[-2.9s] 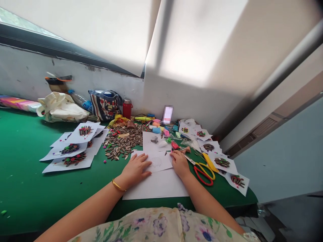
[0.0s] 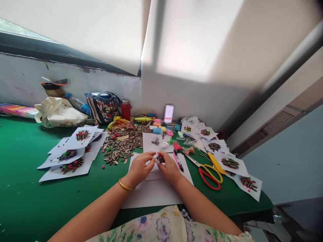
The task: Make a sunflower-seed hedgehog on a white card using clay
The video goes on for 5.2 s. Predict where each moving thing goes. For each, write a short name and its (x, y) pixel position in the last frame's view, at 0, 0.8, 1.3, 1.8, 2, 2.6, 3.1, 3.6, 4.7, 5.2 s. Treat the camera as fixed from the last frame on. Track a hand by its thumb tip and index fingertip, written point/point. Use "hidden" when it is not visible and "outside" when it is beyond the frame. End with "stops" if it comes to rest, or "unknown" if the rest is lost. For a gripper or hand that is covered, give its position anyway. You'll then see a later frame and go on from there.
small bag of black clay: (160, 159) (158, 161) (159, 164) (157, 162) (157, 163) (160, 163) (161, 162) (161, 163) (167, 153) (172, 150)
left hand: (154, 159)/(156, 162) (155, 160)/(156, 160) (155, 161)/(154, 163) (155, 161)/(155, 163) (155, 162)/(154, 164) (154, 161)/(154, 162) (153, 160)/(154, 160) (155, 160)/(154, 161) (147, 152)/(148, 157) (152, 158)/(149, 158)
right hand: (158, 161)/(157, 155) (157, 162)/(155, 163) (154, 165)/(156, 167) (156, 163)/(155, 160) (155, 164)/(154, 165) (159, 163)/(158, 165) (158, 162)/(158, 164) (158, 163)/(156, 164) (165, 155)/(165, 153) (171, 151)/(171, 144)

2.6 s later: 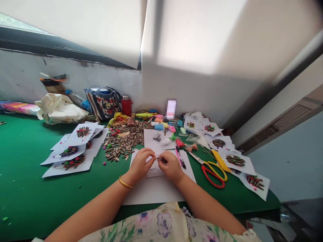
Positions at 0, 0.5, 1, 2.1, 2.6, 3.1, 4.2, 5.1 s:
small bag of black clay: (161, 160) (162, 159) (162, 160) (169, 150) (174, 147) stops
left hand: (155, 158)/(155, 159) (154, 157)/(155, 156) (156, 157)/(155, 158) (148, 149)/(149, 153) (153, 155)/(150, 155) (151, 152)/(150, 152) (150, 152)/(149, 156) (151, 155)/(151, 157)
right hand: (160, 160)/(159, 162) (159, 159)/(159, 161) (159, 160)/(157, 161) (167, 151)/(167, 150) (172, 148)/(173, 141) (165, 158)/(161, 157) stops

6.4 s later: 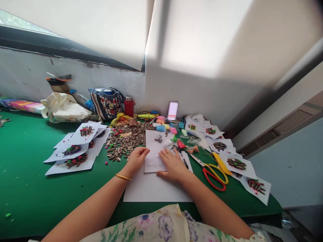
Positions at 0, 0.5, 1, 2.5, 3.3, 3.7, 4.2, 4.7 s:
small bag of red clay: (181, 145) (181, 145) (181, 145) (181, 145) (181, 145) (181, 145) (181, 144) (158, 157)
left hand: (149, 151)/(149, 152) (149, 152)/(148, 154) (152, 157)/(149, 161) (151, 161)/(153, 162) (148, 162)/(152, 164) (147, 160)/(153, 157) (145, 157)/(151, 154) (153, 156)/(154, 154)
right hand: (157, 174)/(158, 154) (163, 164)/(162, 154) (163, 162)/(162, 154) (163, 162)/(162, 155) (163, 162)/(162, 155) (166, 159)/(164, 153) (180, 144)/(182, 145) (162, 157)/(159, 159)

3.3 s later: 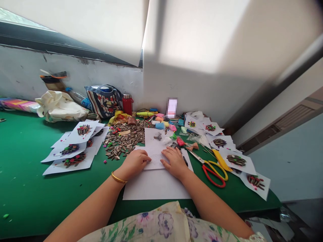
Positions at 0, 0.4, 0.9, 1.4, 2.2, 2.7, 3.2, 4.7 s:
small bag of red clay: (180, 141) (180, 141) (180, 142) (156, 155) (157, 159) (157, 160) (157, 159) (161, 156)
left hand: (147, 160)/(151, 162) (146, 158)/(152, 155) (144, 155)/(150, 152) (152, 155)/(153, 152) (157, 162)/(157, 160) (156, 161)/(157, 161) (157, 160)/(156, 160) (153, 155)/(153, 155)
right hand: (162, 160)/(161, 153) (165, 157)/(163, 151) (179, 141)/(181, 143) (161, 155)/(158, 157) (161, 158)/(159, 161) (161, 159)/(159, 161) (162, 158)/(159, 159) (165, 154)/(163, 155)

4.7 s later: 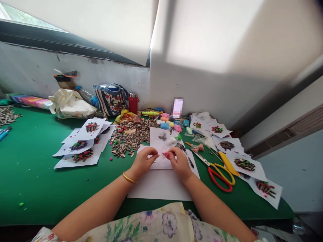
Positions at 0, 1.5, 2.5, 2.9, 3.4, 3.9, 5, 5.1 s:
right hand: (171, 153)/(168, 155) (166, 157)/(163, 159) (168, 156)/(164, 157) (168, 156)/(165, 156) (169, 155)/(166, 155) (168, 155)/(165, 155) (170, 153)/(167, 154) (170, 153)/(168, 153)

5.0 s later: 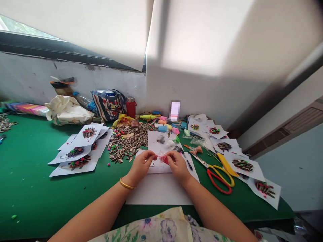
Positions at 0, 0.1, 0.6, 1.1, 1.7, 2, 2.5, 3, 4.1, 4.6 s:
small white card: (160, 165) (160, 165) (160, 165) (160, 165) (160, 165) (160, 165) (160, 165) (159, 161) stops
small bag of red clay: (164, 159) (164, 159) (162, 162) (166, 157) (176, 153) (179, 149) stops
left hand: (155, 156)/(155, 156) (155, 156)/(155, 156) (158, 162)/(161, 162) (153, 154)/(150, 153) (151, 151)/(150, 154) (151, 150)/(150, 154) (151, 150)/(151, 152) (151, 150)/(151, 153) (150, 149)/(148, 155) (150, 151)/(150, 152)
right hand: (168, 157)/(166, 157) (168, 157)/(166, 157) (165, 159)/(163, 159) (169, 155)/(167, 156) (176, 152)/(176, 148) (180, 150)/(179, 147) (178, 154)/(176, 155) (168, 160)/(164, 157) stops

